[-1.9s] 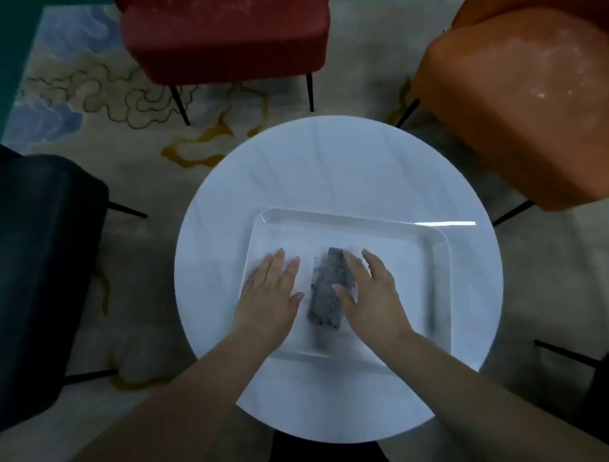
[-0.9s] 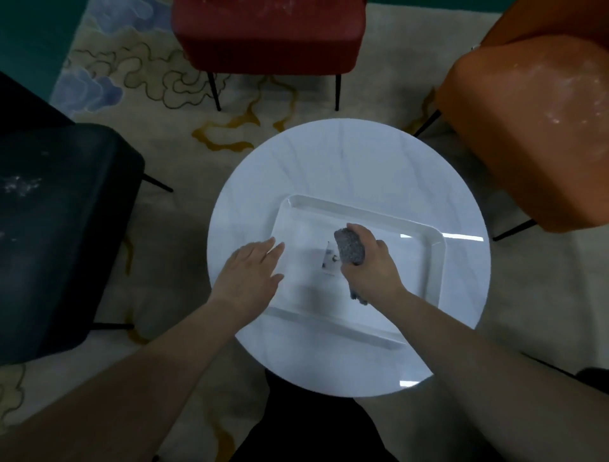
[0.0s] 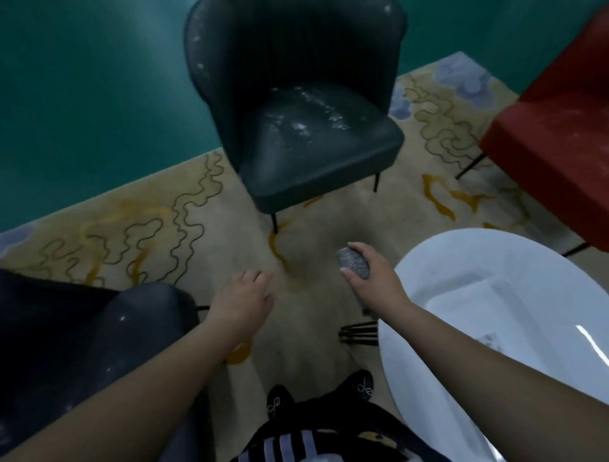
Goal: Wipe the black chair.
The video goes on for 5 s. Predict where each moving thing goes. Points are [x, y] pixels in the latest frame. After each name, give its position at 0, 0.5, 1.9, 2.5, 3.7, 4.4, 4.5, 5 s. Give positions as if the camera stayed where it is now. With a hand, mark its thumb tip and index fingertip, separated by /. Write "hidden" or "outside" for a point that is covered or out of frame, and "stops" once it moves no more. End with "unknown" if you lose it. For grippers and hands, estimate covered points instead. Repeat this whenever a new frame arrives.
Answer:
gray folded cloth: [354, 264] [183, 292] outside outside outside outside outside outside
left hand: [277, 289]/[272, 267] [115, 350]/[107, 329] outside outside outside outside outside outside
right hand: [340, 267]/[348, 243] [170, 304]/[165, 277] outside outside outside outside outside outside

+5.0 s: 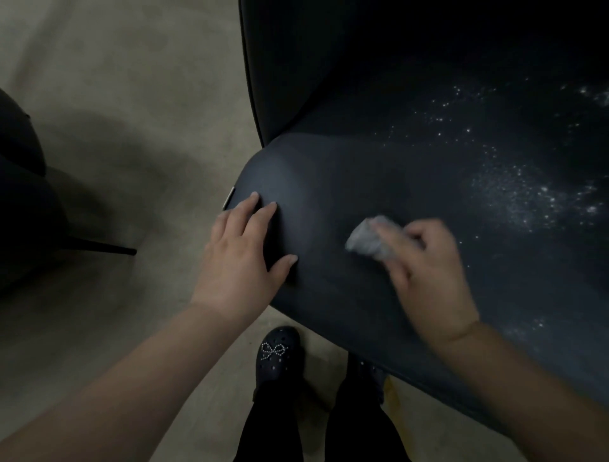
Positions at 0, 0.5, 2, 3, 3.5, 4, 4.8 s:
gray folded cloth: [370, 240] [403, 171] [449, 68] [537, 89] [525, 94] [554, 75] [598, 100]
left hand: [292, 258]/[270, 203] [330, 221]/[310, 173] [403, 143]/[377, 106] [473, 121]/[459, 74] [486, 115]/[477, 66] [519, 120]/[518, 70] [536, 118]/[532, 75]
right hand: [378, 248]/[379, 221] [407, 184]/[414, 148] [453, 75]/[458, 49] [535, 99]/[533, 101] [519, 107]/[528, 79] [560, 84]/[563, 85] [591, 111]/outside

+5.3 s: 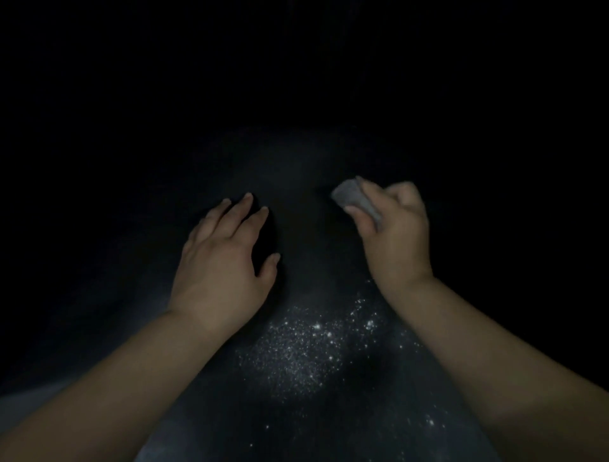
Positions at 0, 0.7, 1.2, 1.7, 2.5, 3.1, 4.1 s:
gray folded cloth: [354, 197] [433, 220] [402, 241] [325, 297] [294, 291] [272, 359] [311, 342]
left hand: [277, 255]/[262, 206] [271, 256]/[264, 210] [246, 276]/[240, 229] [212, 322]/[202, 269] [201, 372]/[192, 314] [195, 395]/[186, 332] [188, 454]/[173, 382]
right hand: [351, 207]/[358, 178] [435, 223]/[449, 219] [405, 245]/[413, 236] [329, 310]/[331, 283] [298, 302]/[297, 280] [279, 377]/[268, 343] [312, 354]/[315, 323]

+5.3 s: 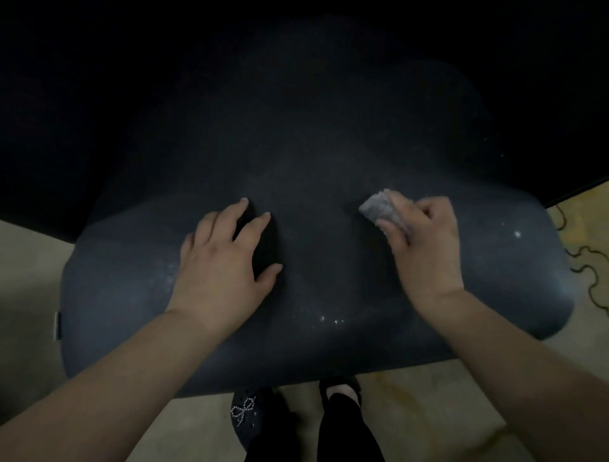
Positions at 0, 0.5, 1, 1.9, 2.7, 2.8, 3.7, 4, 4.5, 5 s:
gray folded cloth: [383, 210] [348, 257] [343, 248] [464, 212] [427, 154] [390, 153] [384, 127] [458, 135] [484, 179] [506, 207]
left hand: [278, 267]/[263, 213] [250, 273]/[249, 225] [245, 276]/[243, 232] [331, 232]/[330, 190] [331, 217]/[328, 179] [332, 217]/[329, 179] [329, 192]/[323, 157] [348, 181]/[341, 143] [369, 181]/[366, 141] [407, 189]/[408, 150]
right hand: [385, 222]/[390, 193] [349, 266]/[358, 240] [339, 266]/[346, 238] [464, 220]/[473, 201] [430, 156]/[434, 151] [393, 162]/[407, 167] [387, 133]/[387, 140] [458, 137]/[466, 125] [486, 183]/[498, 164] [508, 216]/[525, 194]

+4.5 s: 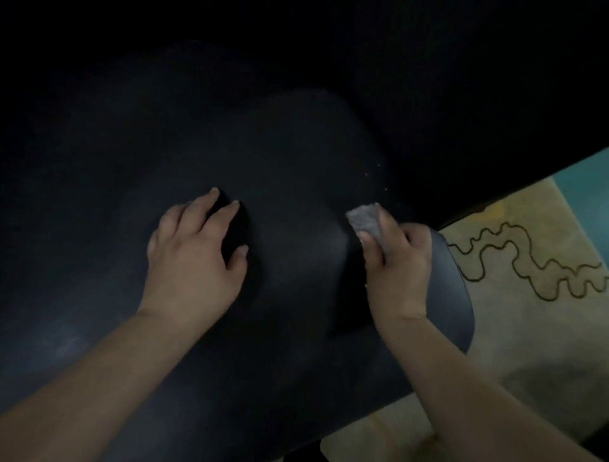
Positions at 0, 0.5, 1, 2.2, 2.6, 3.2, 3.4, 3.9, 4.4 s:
gray folded cloth: [366, 223] [393, 249] [415, 260] [409, 208] [396, 174] [370, 160] [347, 110] [300, 64] [221, 38]
left hand: [241, 249]/[231, 204] [285, 251]/[280, 206] [292, 248]/[286, 202] [307, 243]/[306, 201] [286, 221]/[287, 182] [231, 198]/[227, 157] [219, 199]/[215, 160] [155, 192]/[145, 156] [141, 164]/[111, 123]
right hand: [367, 229]/[379, 204] [395, 258]/[408, 232] [413, 270]/[419, 244] [411, 215]/[428, 199] [395, 175]/[418, 176] [363, 163]/[381, 155] [347, 117]/[361, 108] [312, 73]/[318, 68] [233, 35]/[236, 30]

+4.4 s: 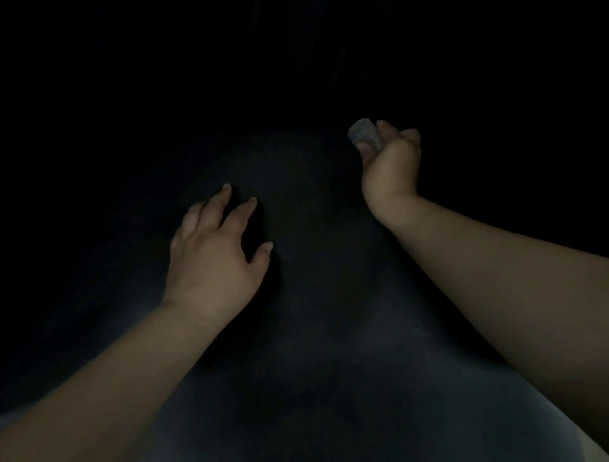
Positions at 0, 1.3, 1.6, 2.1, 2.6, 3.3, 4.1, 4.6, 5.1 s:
gray folded cloth: [365, 135] [127, 162] [81, 260] [182, 337] hidden hidden hidden hidden hidden
left hand: [269, 244]/[251, 197] [88, 281]/[73, 251] [62, 326]/[53, 287] outside unknown
right hand: [379, 136]/[382, 131] [129, 162]/[131, 148] [93, 255]/[78, 240] [184, 347]/[175, 341] unknown

